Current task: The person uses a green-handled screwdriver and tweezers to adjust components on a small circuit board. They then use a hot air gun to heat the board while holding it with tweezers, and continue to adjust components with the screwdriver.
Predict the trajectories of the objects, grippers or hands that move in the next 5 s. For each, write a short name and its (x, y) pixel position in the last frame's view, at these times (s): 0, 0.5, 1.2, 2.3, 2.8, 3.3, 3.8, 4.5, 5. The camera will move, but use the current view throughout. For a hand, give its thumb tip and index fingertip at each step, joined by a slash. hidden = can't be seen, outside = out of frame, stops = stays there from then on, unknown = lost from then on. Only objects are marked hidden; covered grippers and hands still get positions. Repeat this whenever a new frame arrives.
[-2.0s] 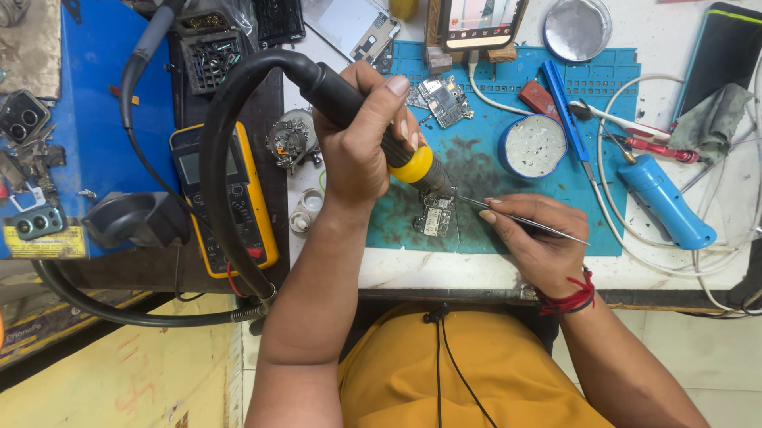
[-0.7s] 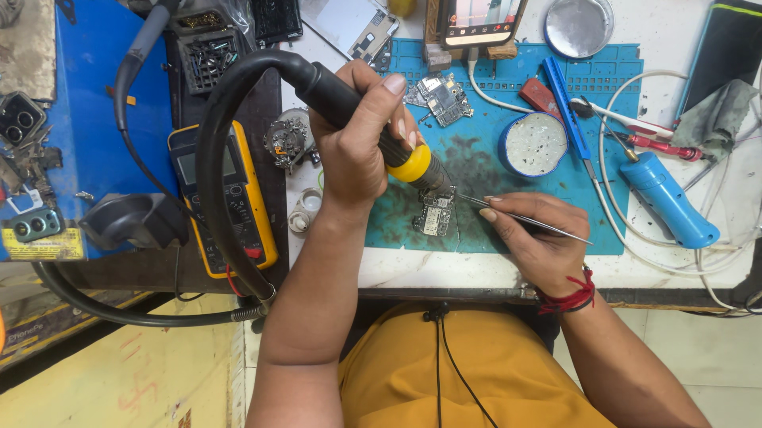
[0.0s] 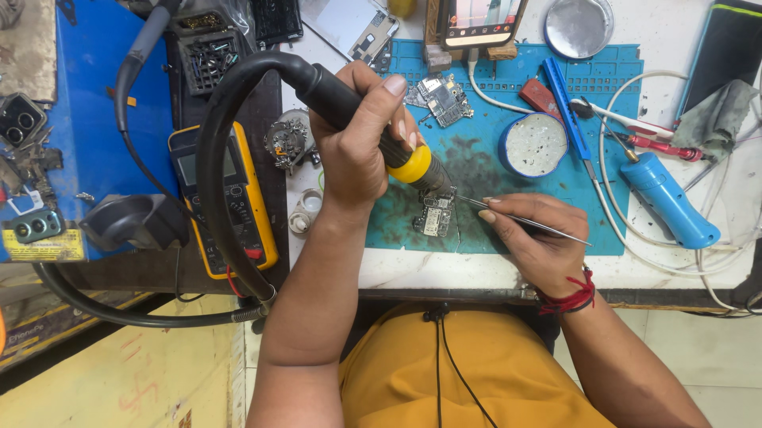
left hand: (395, 81)/(383, 111) (396, 81)/(384, 111) (397, 81)/(386, 110) (398, 80)/(386, 106) (398, 80)/(389, 106) (395, 80)/(386, 107) (395, 81)/(387, 108) (395, 81)/(386, 108) (379, 82)/(376, 113)

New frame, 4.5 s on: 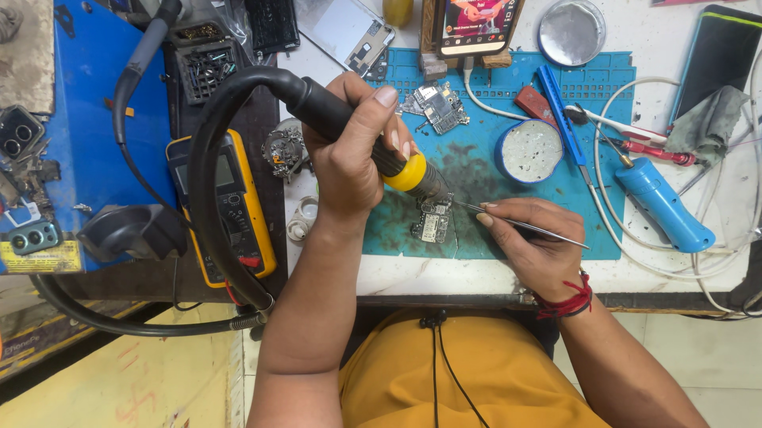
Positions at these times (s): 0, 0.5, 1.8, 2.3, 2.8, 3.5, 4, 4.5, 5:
black and yellow hot air gun: (393, 164) (390, 165) (113, 257) stops
metal tweezers: (519, 224) (523, 222) (537, 233) (555, 220) (607, 204) (594, 203) stops
small dark circuit board: (432, 222) (432, 222) (432, 222) (438, 219) (442, 213) stops
left hand: (385, 93)/(377, 120) (370, 95)/(367, 125) (219, 311)/(252, 287) (455, 253)/(428, 209) (433, 246)/(431, 206) (430, 238)/(439, 203) (432, 240)/(437, 203) (430, 237)/(431, 202) (429, 235)/(433, 198)
right hand: (487, 219)/(490, 207) (490, 216)/(495, 204) (500, 227)/(508, 210) (527, 214)/(537, 193) (577, 197)/(590, 182) (565, 194)/(577, 182) (564, 195)/(577, 182) (564, 194)/(575, 181) (568, 197)/(580, 184)

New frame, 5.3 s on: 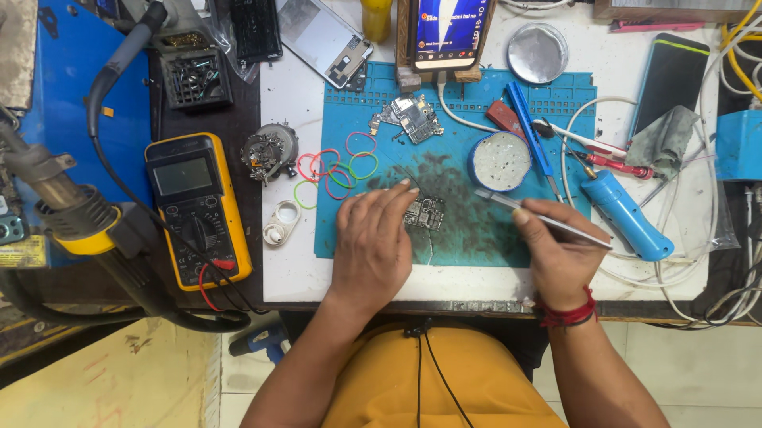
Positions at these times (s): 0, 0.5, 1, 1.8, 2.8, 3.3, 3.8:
metal tweezers: (545, 220) (503, 241) stops
right hand: (520, 215)/(531, 203) (478, 239)/(483, 227) (475, 242)/(479, 229) stops

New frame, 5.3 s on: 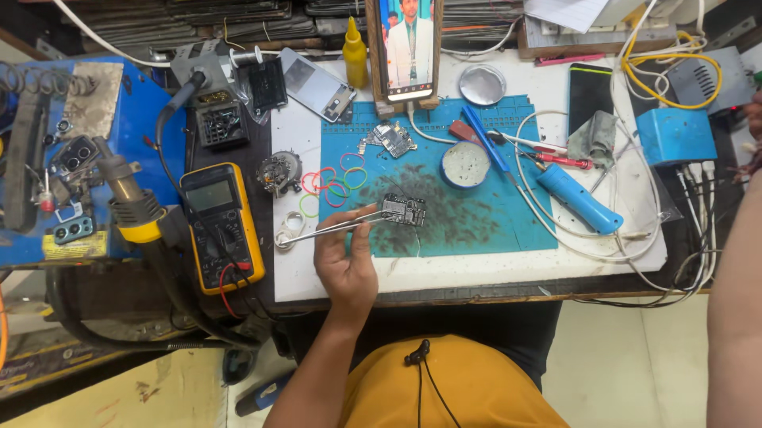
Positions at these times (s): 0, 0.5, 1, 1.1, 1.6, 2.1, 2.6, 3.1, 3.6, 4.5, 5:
metal tweezers: (337, 228) (355, 223) (367, 223) (368, 224) (368, 225) (368, 227) (368, 228) (368, 228) (368, 228) hidden hidden
green-handled screwdriver-like tool with cord: hidden hidden hidden (629, 232) (489, 243) (484, 242) stops
left hand: (366, 227)/(359, 215) (384, 220)/(377, 209) (394, 218)/(386, 210) stops

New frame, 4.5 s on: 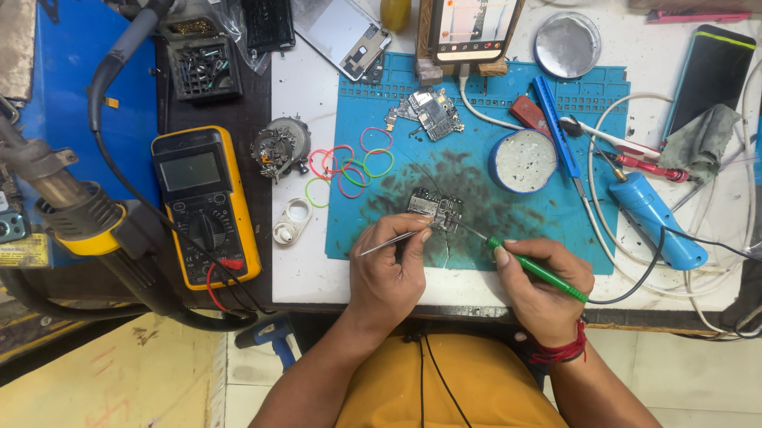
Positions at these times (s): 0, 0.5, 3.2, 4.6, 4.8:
green-handled screwdriver-like tool with cord: (525, 264) (526, 265) (524, 266) (466, 232) (463, 233)
right hand: (503, 253)/(510, 244) (504, 252)/(512, 244) (503, 254)/(510, 250) (444, 249)/(452, 210) (443, 251)/(449, 211)

